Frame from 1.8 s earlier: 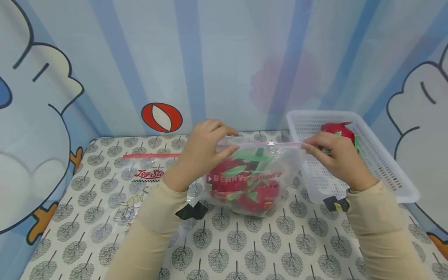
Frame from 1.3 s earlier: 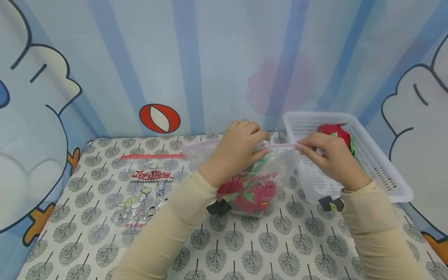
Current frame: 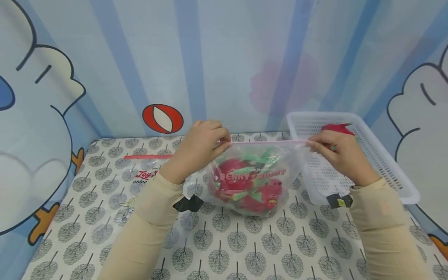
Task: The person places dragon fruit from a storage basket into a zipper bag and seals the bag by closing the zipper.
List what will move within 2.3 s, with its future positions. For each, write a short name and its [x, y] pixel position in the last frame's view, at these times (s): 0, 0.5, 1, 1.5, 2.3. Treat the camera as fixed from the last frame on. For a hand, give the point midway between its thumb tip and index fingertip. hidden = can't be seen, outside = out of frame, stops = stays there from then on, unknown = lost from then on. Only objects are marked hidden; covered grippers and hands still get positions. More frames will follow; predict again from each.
left hand: [229, 145] [209, 145] [205, 144] [194, 150] [189, 151]

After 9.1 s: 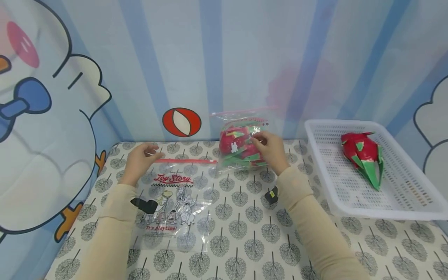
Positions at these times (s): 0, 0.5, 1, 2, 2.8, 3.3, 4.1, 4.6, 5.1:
red-zip clear Toy Story bag: [172, 202] [171, 202] [171, 203] [173, 205] [172, 208] [165, 208] [161, 200] [163, 190] [179, 176]

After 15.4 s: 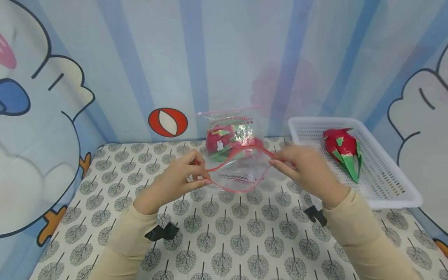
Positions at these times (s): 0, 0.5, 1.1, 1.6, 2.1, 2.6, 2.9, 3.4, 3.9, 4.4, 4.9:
red-zip clear Toy Story bag: [238, 170] [248, 186] [241, 187] [243, 186] [233, 178] [234, 187] [237, 187] [240, 185] [243, 183] stops
left hand: [210, 180] [218, 182] [221, 180] [223, 184] [224, 187] [228, 184] [230, 183] [229, 181] [227, 181] stops
right hand: [267, 162] [263, 166] [253, 184] [242, 187] [232, 187] [235, 190] [238, 190] [244, 189] [263, 174] [293, 156] [315, 143]

